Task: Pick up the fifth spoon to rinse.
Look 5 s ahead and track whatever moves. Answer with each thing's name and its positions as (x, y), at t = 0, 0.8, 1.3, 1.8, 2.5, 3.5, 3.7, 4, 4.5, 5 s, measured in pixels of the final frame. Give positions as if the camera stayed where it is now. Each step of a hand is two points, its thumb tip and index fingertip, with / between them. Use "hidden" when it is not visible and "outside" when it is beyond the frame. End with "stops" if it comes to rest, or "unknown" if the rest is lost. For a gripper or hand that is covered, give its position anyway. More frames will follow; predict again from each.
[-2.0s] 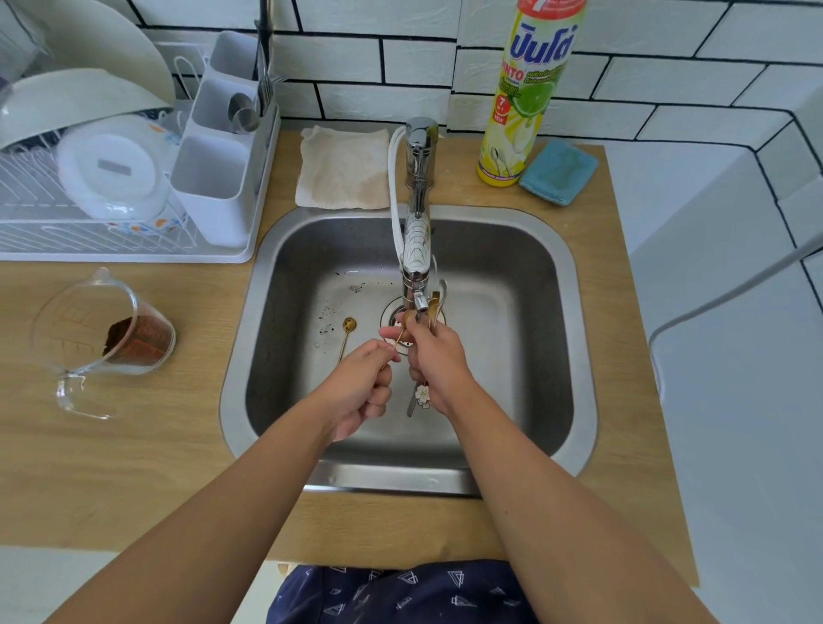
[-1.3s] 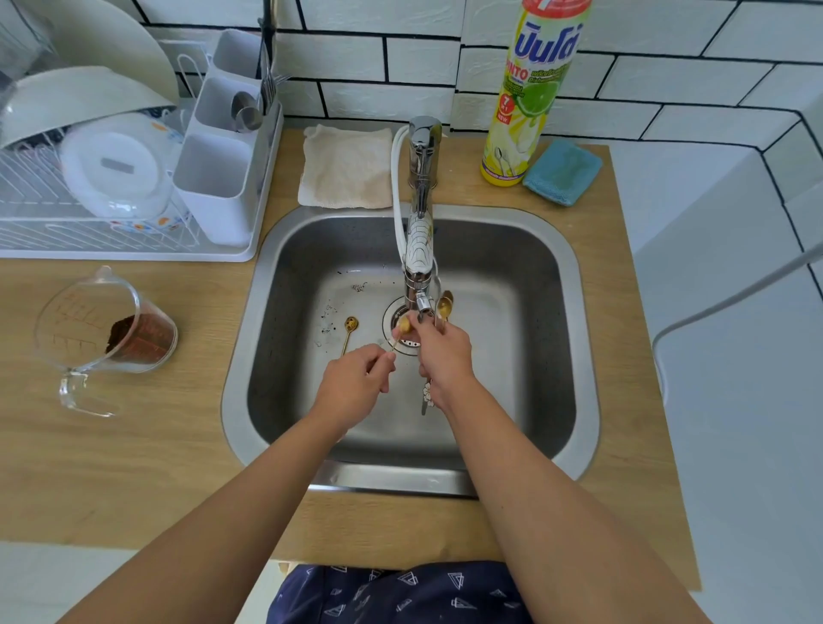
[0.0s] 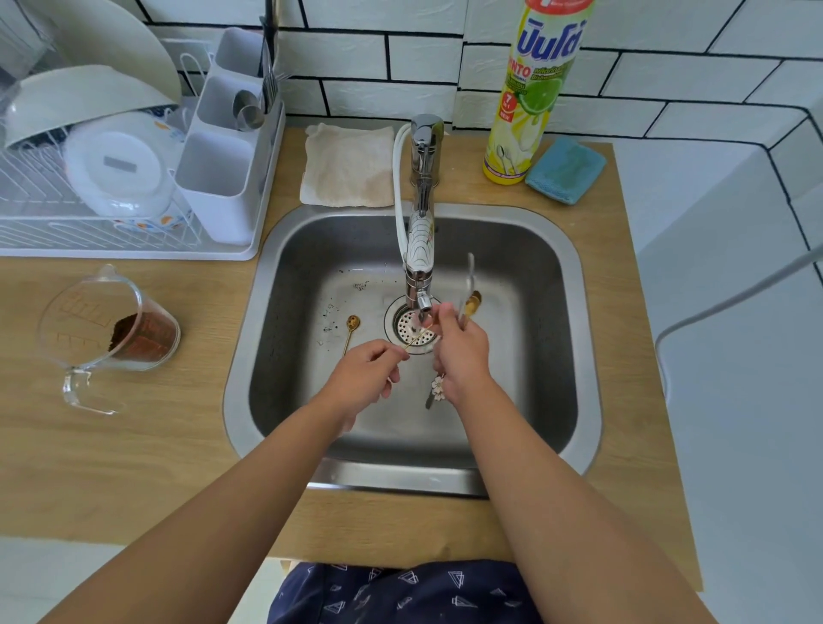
bunch of gold and silver spoons: (455, 335) (499, 322) (459, 329) (473, 329) (464, 323) (448, 330) (451, 327) (458, 322) (450, 328) (437, 336)
gold spoon with flower handle: (405, 350) (456, 311) (421, 328) (421, 325) (419, 329) (416, 333) (417, 331) (413, 331) (407, 342) (385, 359)
left hand: (398, 348)/(410, 357) (433, 306)/(439, 325) (406, 326)/(411, 351) (394, 331)/(401, 353) (394, 346)/(400, 354) (402, 355)/(406, 361) (404, 360)/(404, 359) (396, 351)/(394, 349) (395, 355)/(398, 359) (382, 379)/(381, 379)
right hand: (446, 305)/(428, 315) (477, 295)/(466, 299) (428, 312)/(422, 319) (439, 305)/(430, 319) (430, 305)/(422, 312) (412, 319)/(411, 325) (411, 317)/(413, 321) (423, 310)/(422, 314) (410, 317)/(413, 316) (410, 317)/(404, 318)

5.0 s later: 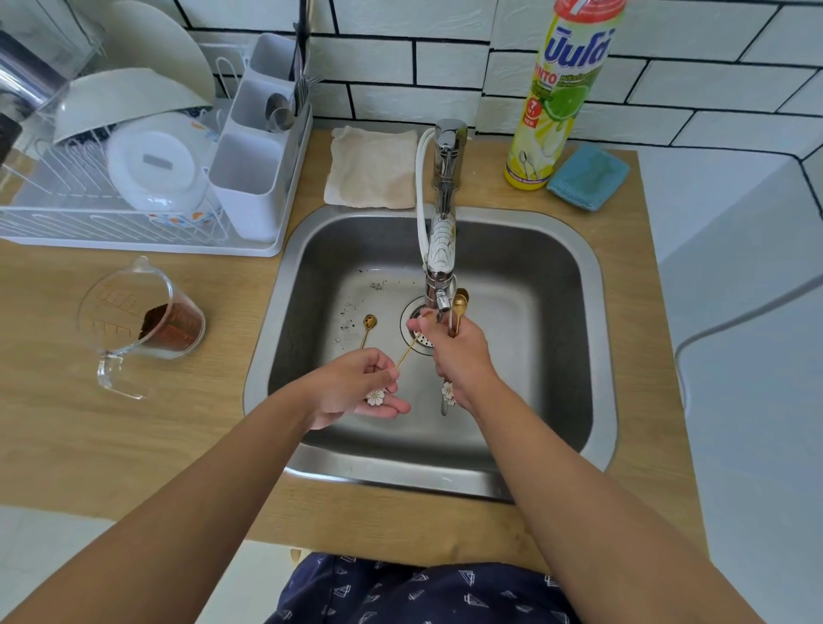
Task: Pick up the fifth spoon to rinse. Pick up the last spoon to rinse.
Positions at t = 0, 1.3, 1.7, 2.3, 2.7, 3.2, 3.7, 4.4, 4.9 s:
bunch of gold and silver spoons: (453, 337) (460, 335) (478, 327) (498, 312) (487, 314) (487, 309) (490, 308) (497, 324) (487, 329)
gold spoon with flower handle: (401, 358) (401, 344) (444, 323) (465, 303) (454, 307) (454, 306) (456, 307) (489, 322) (482, 328)
gold spoon with flower handle: (364, 340) (364, 340) (364, 340) (364, 340) (364, 340) (364, 340) (364, 340) (364, 340) (381, 301)
left hand: (398, 378)/(396, 378) (393, 349)/(388, 365) (426, 322)/(441, 342) (443, 317)/(455, 319) (428, 318)/(438, 326) (438, 312)/(437, 327) (435, 325)/(444, 328) (371, 355)/(361, 352) (362, 359)/(358, 354)
right hand: (427, 318)/(421, 318) (423, 319)/(424, 331) (447, 309)/(439, 313) (473, 292)/(463, 299) (456, 300)/(449, 310) (458, 292)/(446, 303) (467, 293)/(456, 295) (495, 299)/(483, 316) (476, 314)/(485, 329)

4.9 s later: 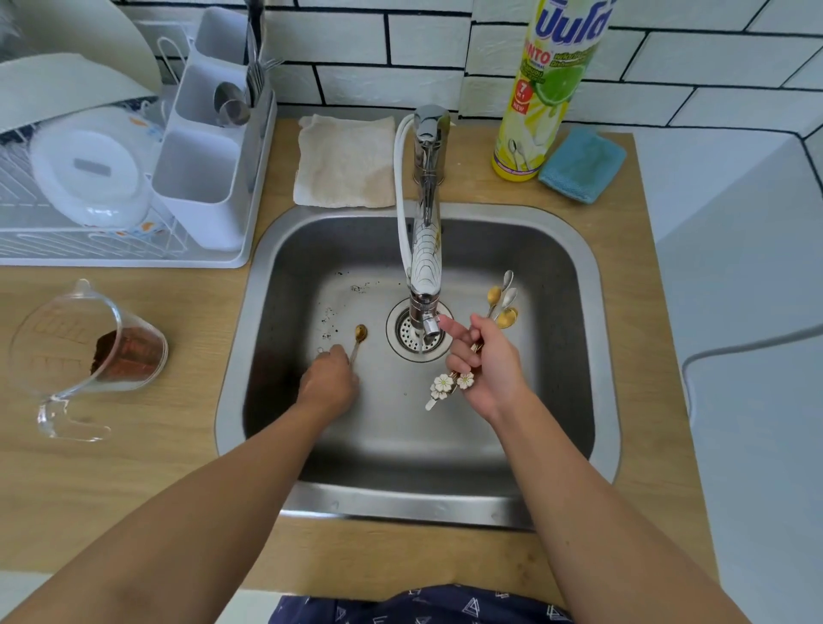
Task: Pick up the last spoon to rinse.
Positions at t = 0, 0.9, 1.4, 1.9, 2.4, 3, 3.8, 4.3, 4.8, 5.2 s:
bunch of gold and silver spoons: (480, 338) (449, 342) (451, 343) (451, 337) (452, 337) (452, 337) (444, 349) (453, 343) (504, 332) (499, 335)
gold spoon with flower handle: (355, 351) (392, 438) (408, 428) (419, 422) (415, 416) (402, 453) (391, 448) (411, 431) (474, 362) (465, 376)
left hand: (347, 370)/(343, 365) (405, 353)/(402, 372) (407, 350)/(402, 367) (411, 344)/(408, 361) (408, 354)/(417, 364) (399, 359)/(402, 390) (388, 364)/(399, 386) (404, 345)/(412, 368) (439, 331)/(437, 338) (428, 333)/(438, 337)
right hand: (467, 321)/(478, 339) (406, 334)/(421, 337) (415, 330)/(421, 332) (417, 324)/(416, 325) (430, 314)/(417, 320) (419, 319)/(417, 323) (424, 321)/(409, 328) (420, 323)/(413, 332) (484, 300)/(483, 312) (473, 305)/(464, 317)

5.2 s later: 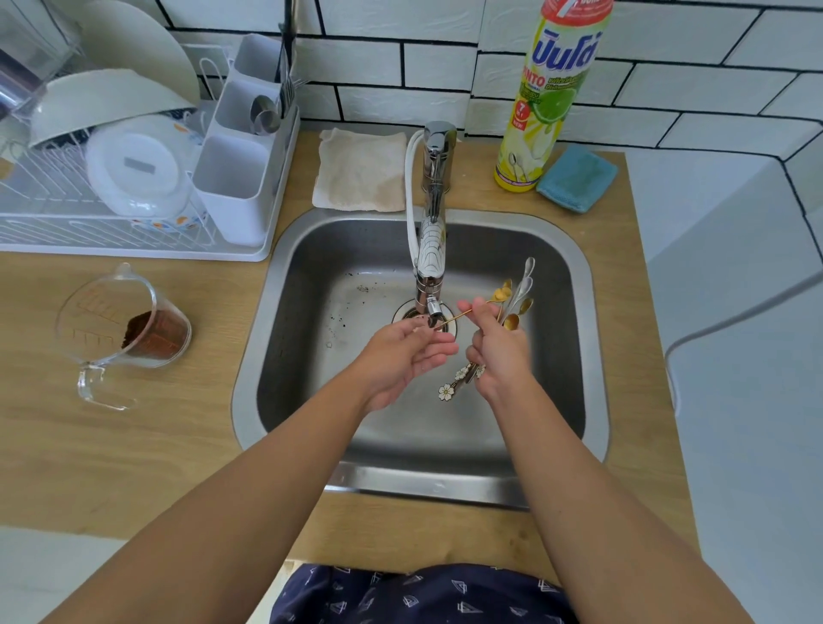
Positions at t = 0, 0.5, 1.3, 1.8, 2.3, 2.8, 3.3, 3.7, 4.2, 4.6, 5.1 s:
bunch of gold and silver spoons: (496, 328) (497, 322) (484, 325) (483, 322) (485, 331) (481, 327) (462, 333) (463, 331) (466, 320) stops
gold spoon with flower handle: (460, 316) (460, 306) (453, 311) (451, 309) (454, 314) (448, 310) (430, 320) (426, 321) (428, 318) (435, 310) (420, 329)
left hand: (430, 325)/(440, 329) (429, 326)/(437, 319) (421, 313)/(441, 329) (424, 317)/(440, 321) (428, 317)/(431, 352) (426, 316)/(427, 344) (414, 335)/(422, 355) (413, 332)/(417, 358) (413, 337)/(412, 345) (421, 321)/(433, 340) (401, 352)/(407, 370)
right hand: (473, 301)/(464, 310) (468, 299)/(461, 302) (462, 298)/(454, 303) (456, 299)/(457, 297) (462, 304)/(456, 310) (458, 298)/(451, 305) (426, 315)/(425, 316) (429, 313)/(427, 311) (433, 300)/(429, 300) (436, 303)/(435, 303) (435, 303)/(439, 306)

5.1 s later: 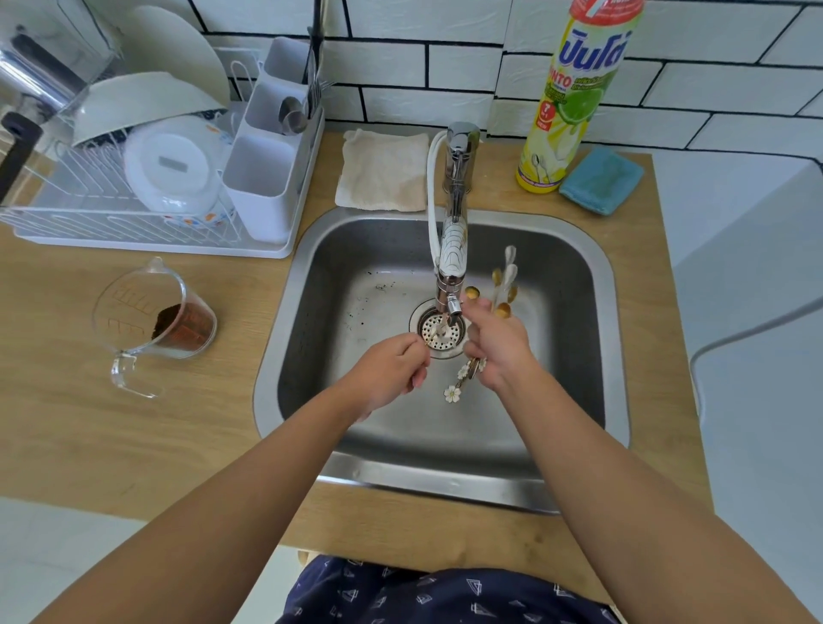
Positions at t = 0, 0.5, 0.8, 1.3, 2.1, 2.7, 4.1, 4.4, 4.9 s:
bunch of gold and silver spoons: (489, 324) (460, 342) (482, 322) (464, 340) (466, 339) (465, 341) (509, 318) (506, 317) (502, 319)
gold spoon with flower handle: (438, 328) (422, 336) (433, 334) (413, 348) (416, 356) (409, 353) (471, 310) stops
left hand: (419, 351)/(425, 369) (423, 332)/(414, 371) (428, 345)/(437, 361) (402, 356)/(401, 379) (408, 362)/(401, 393) (395, 357)/(386, 389) (461, 305)/(459, 329) (446, 316)/(452, 341) (444, 311)/(447, 343)
right hand: (455, 303)/(458, 306) (422, 324)/(426, 318) (456, 297)/(456, 295) (444, 310)/(434, 317) (451, 314)/(439, 327) (443, 310)/(431, 318) (489, 290)/(470, 300) (485, 291)/(466, 302) (478, 294)/(466, 304)

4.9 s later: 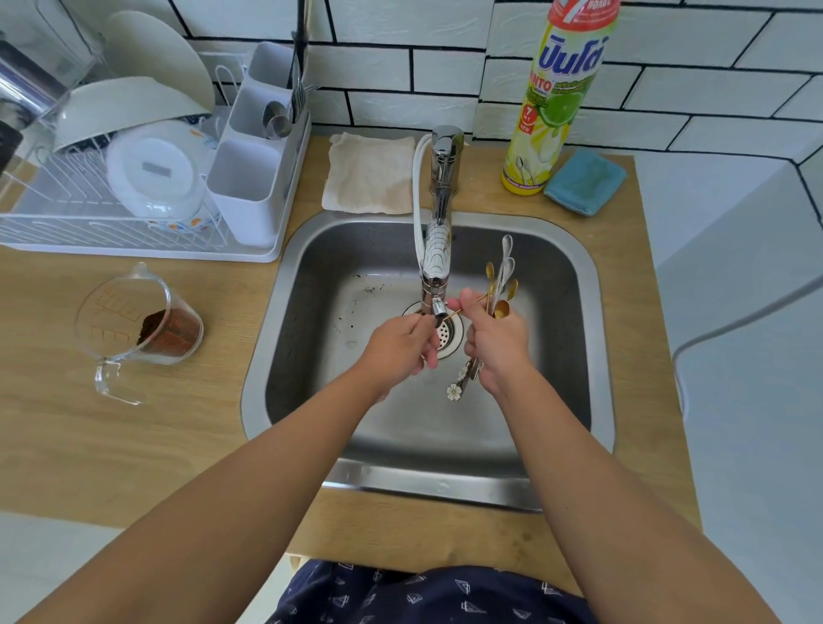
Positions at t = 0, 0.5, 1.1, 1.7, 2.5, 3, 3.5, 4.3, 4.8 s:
bunch of gold and silver spoons: (489, 319) (483, 319) (489, 318) (460, 322) (408, 354) (391, 344) (401, 360) stops
left hand: (431, 312)/(434, 344) (433, 311)/(422, 345) (429, 327)/(432, 329) (452, 338)/(437, 349) (415, 364)/(414, 383) (402, 345)/(406, 368) (405, 364)/(415, 379) (403, 355)/(414, 371) (403, 348)/(417, 368)
right hand: (464, 295)/(454, 305) (463, 296)/(449, 306) (471, 289)/(462, 303) (446, 296)/(428, 313) (438, 292)/(439, 270) (424, 326)/(422, 311) (434, 320)/(425, 313) (432, 319)/(430, 317) (421, 317)/(419, 311)

